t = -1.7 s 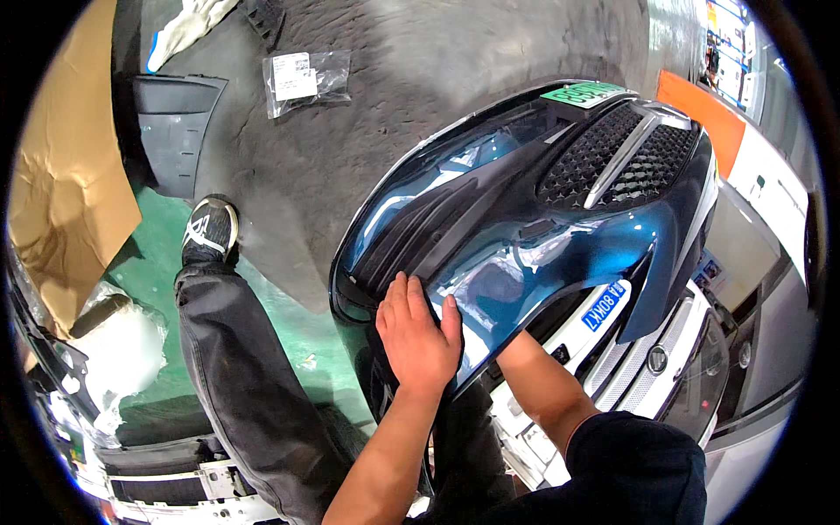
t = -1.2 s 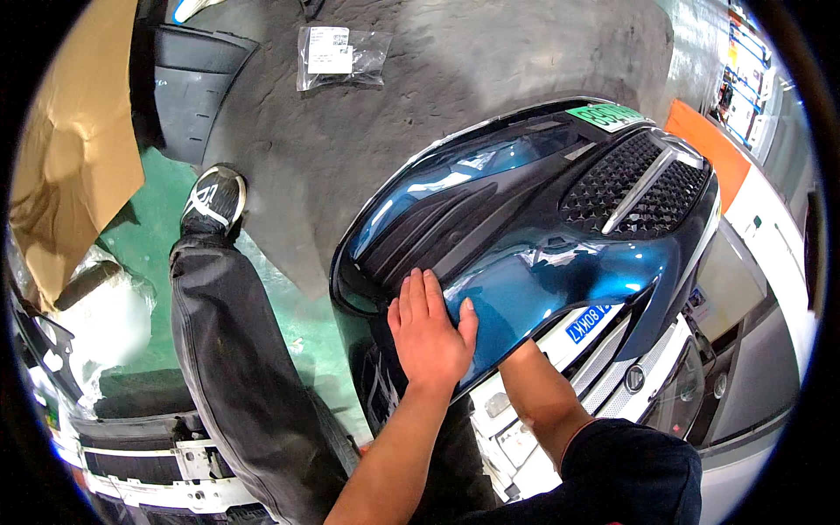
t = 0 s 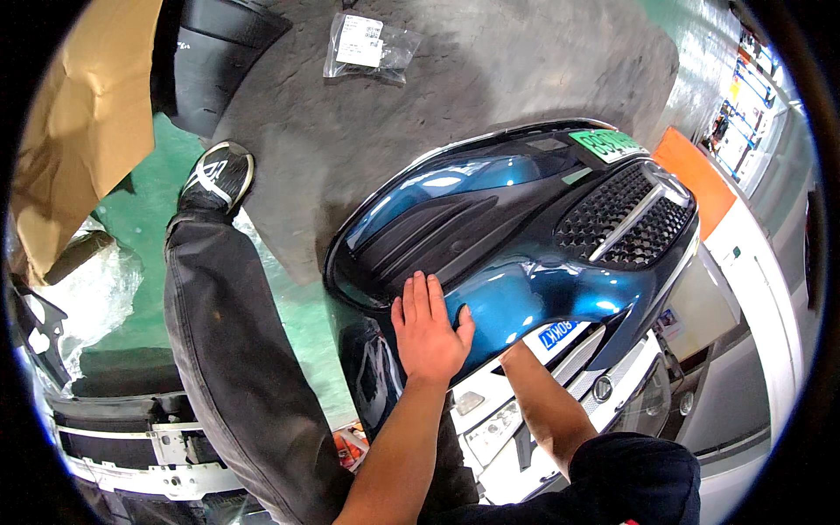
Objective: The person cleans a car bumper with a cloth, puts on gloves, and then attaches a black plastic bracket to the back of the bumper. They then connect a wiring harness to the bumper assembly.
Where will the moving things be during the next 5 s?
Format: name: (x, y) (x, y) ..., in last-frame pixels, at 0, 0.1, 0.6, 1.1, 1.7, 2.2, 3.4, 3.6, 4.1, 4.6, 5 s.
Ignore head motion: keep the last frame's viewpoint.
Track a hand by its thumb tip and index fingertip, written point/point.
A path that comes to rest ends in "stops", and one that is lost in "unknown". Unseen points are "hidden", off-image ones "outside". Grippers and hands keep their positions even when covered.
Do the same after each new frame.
dark blue car bumper: (518, 249) (516, 250) (543, 253) (554, 192) (537, 141) (562, 184) (561, 232) (576, 236) (559, 229) (559, 228) (579, 206)
white glove with blue cuff: outside outside outside outside outside outside outside outside (167, 78) (204, 88) (303, 341)
small clear plastic bag with label: (370, 47) (370, 47) (370, 47) (370, 47) (370, 47) (370, 47) (190, 117) (142, 207) stops
small black plastic piece: outside outside outside outside outside outside outside outside (202, 43) stops
left hand: (463, 309)/(431, 277) (462, 308)/(430, 277) (442, 301)/(412, 270) (392, 293)/(367, 267) (329, 355)/(316, 328) (377, 374)/(335, 344) (427, 388)/(375, 331) (443, 389)/(375, 334) (417, 383)/(382, 333) (412, 376)/(391, 329) (397, 374)/(387, 345)
right hand: (479, 289)/(463, 280) (475, 291)/(458, 283) (455, 355)/(447, 352) (470, 376)/(461, 368) (434, 387)/(433, 381) (431, 381)/(433, 374) (199, 132)/(208, 97) outside (165, 87)/(164, 66) (224, 90)/(215, 88) (325, 338)/(305, 265)

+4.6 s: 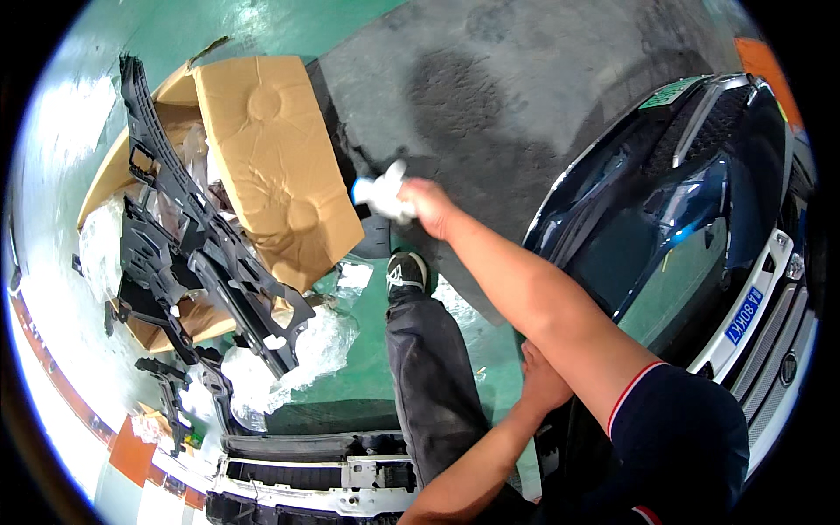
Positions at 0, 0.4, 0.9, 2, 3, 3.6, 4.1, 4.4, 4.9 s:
dark blue car bumper: (663, 197) (649, 163) (564, 113) (609, 77) (704, 123) (717, 153) (669, 57) (640, 52) (554, 66)
white glove with blue cuff: (383, 193) (474, 305) (619, 324) (721, 287) (774, 133) (786, 156) (722, 37) outside outside
left hand: (583, 368)/(562, 331) (566, 362)/(556, 340) (521, 371)/(501, 353) (498, 380)/(486, 383) (692, 272)/(670, 254) (726, 316)/(711, 297) (625, 41)/(598, 66) outside (576, 27)/(505, 33)
right hand: (396, 191)/(389, 192) (489, 305)/(471, 264) (615, 310)/(609, 313) (721, 268)/(718, 259) (770, 111)/(766, 117) (780, 134)/(780, 141) (717, 13)/(710, 18) outside outside

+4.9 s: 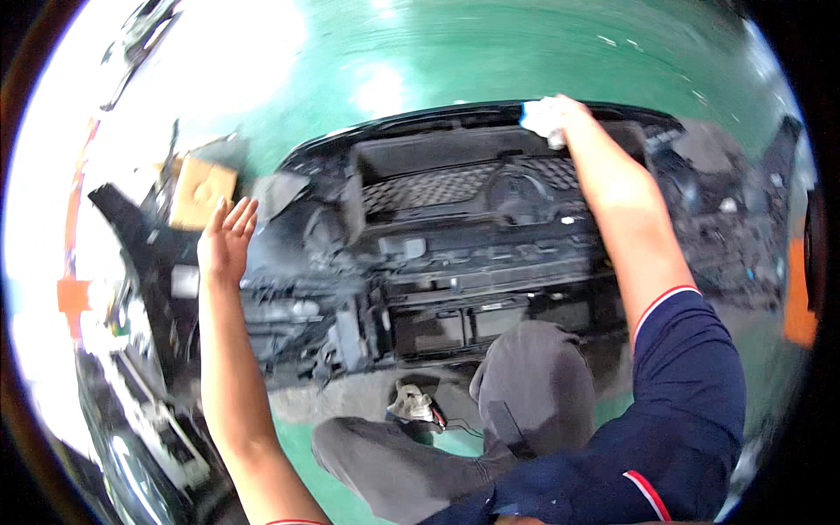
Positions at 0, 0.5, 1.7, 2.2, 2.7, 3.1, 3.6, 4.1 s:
dark blue car bumper: (459, 249) (426, 256) (371, 293) stops
white glove with blue cuff: (543, 118) (557, 133) (318, 408) (330, 360) (346, 359) (378, 346) (366, 355) (432, 391)
white glove with blue cuff: (411, 404) (411, 404) (411, 404) (411, 404) (444, 380) (405, 369) (369, 384) (418, 404)
left hand: (219, 201)/(233, 201) (270, 486)/(277, 481) (303, 407)/(315, 386) (321, 366)/(325, 345) (347, 389)/(343, 343) (382, 359)/(377, 335) (377, 376)/(373, 342) (404, 413)/(408, 402)
right hand: (543, 96)/(540, 106) (558, 101)/(551, 108) (326, 410)/(326, 389) (430, 406)/(445, 405) (429, 382)/(433, 377) (455, 368)/(456, 347) (397, 399)/(399, 398) (452, 383)/(465, 363)

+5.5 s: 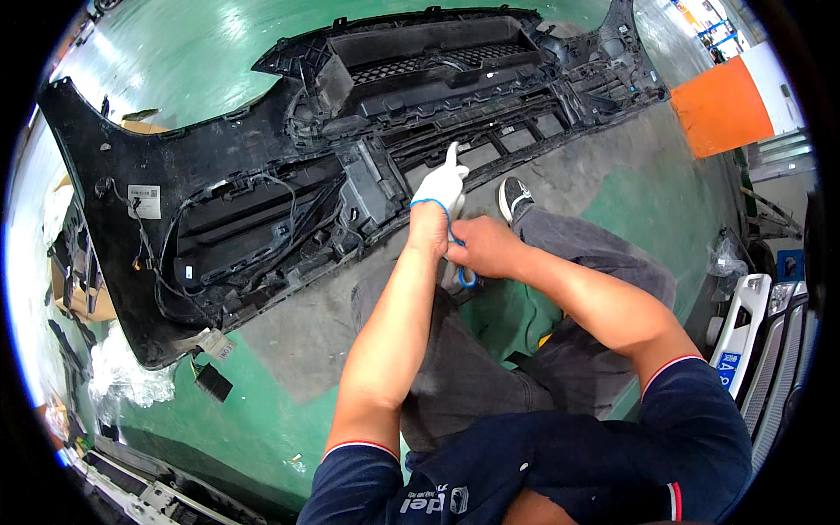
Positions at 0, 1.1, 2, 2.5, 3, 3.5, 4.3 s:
white glove with blue cuff: (465, 273) (477, 222) (450, 241) (466, 196) hidden hidden hidden
left hand: (458, 172)/(468, 171) (446, 186)/(462, 188) (435, 204)/(436, 204) (478, 204)/(472, 194) (516, 249)/(507, 246) (426, 275)/(429, 257) (338, 371)/(327, 358)
right hand: (451, 249)/(462, 242) (443, 205)/(445, 191) (438, 218)/(442, 216) (451, 187)/(447, 190) (467, 170)/(456, 159) (552, 131)/(551, 108) (456, 282)/(441, 271)

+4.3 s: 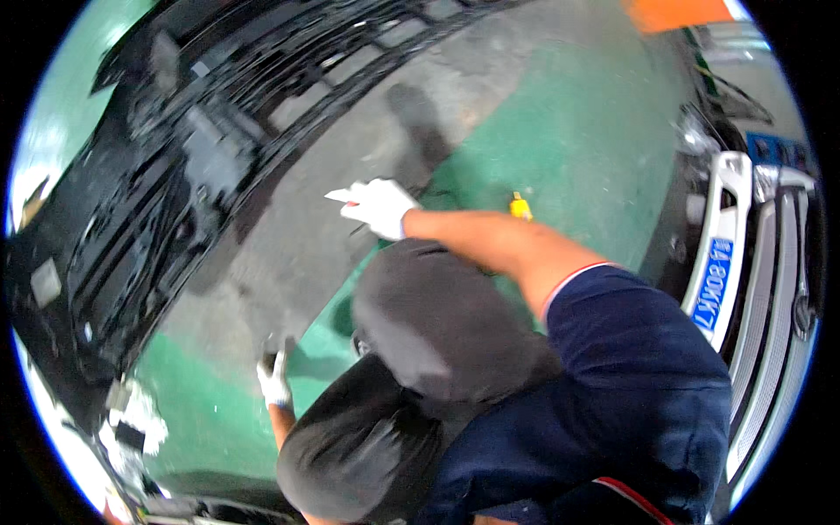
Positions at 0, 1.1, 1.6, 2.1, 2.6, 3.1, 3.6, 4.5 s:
red-handled pliers: (352, 202) hidden hidden hidden (559, 232) stops
left hand: (282, 352)/(271, 340) (325, 459)/(319, 454) (168, 421)/(174, 415) (50, 375)/(49, 367) (90, 464)/(82, 452) unknown
right hand: (368, 215)/(347, 208) (522, 193)/(527, 187) (389, 158)/(389, 150) (383, 203)/(396, 200) (397, 197)/(411, 195) (362, 212)/(382, 178) (355, 214)/(382, 176) unknown

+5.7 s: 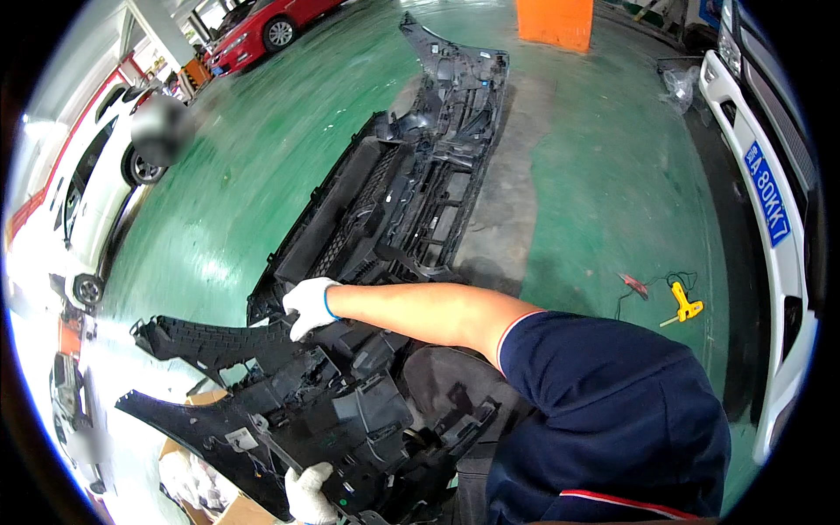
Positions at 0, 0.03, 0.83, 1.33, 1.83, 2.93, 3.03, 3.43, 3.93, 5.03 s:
large black plastic bracket: (341, 407) (340, 408) (308, 408) (325, 400) (358, 363) (357, 375) (352, 378) (355, 377) (359, 375) (345, 406)
black wiring harness: (282, 449) (282, 449) (282, 449) (282, 449) (268, 451) (255, 451) (253, 445) (274, 435) (265, 428) (255, 440)
left hand: (328, 470)/(324, 456) (321, 468)/(320, 455) (295, 463)/(295, 455) (335, 458)/(324, 438) (250, 457)/(250, 461) (215, 470)/(212, 450) (212, 466)/(211, 446) (211, 459)/(229, 439) (239, 443)/(256, 422) (218, 465)/(244, 436)
right hand: (298, 341)/(295, 312) (295, 340)/(292, 313) (360, 387)/(363, 393) (357, 363)/(353, 372) (373, 340)/(369, 347) (376, 340)/(374, 343) (378, 342)/(377, 343) (380, 340)/(377, 341) (387, 343)/(379, 346) (373, 361)/(364, 366)

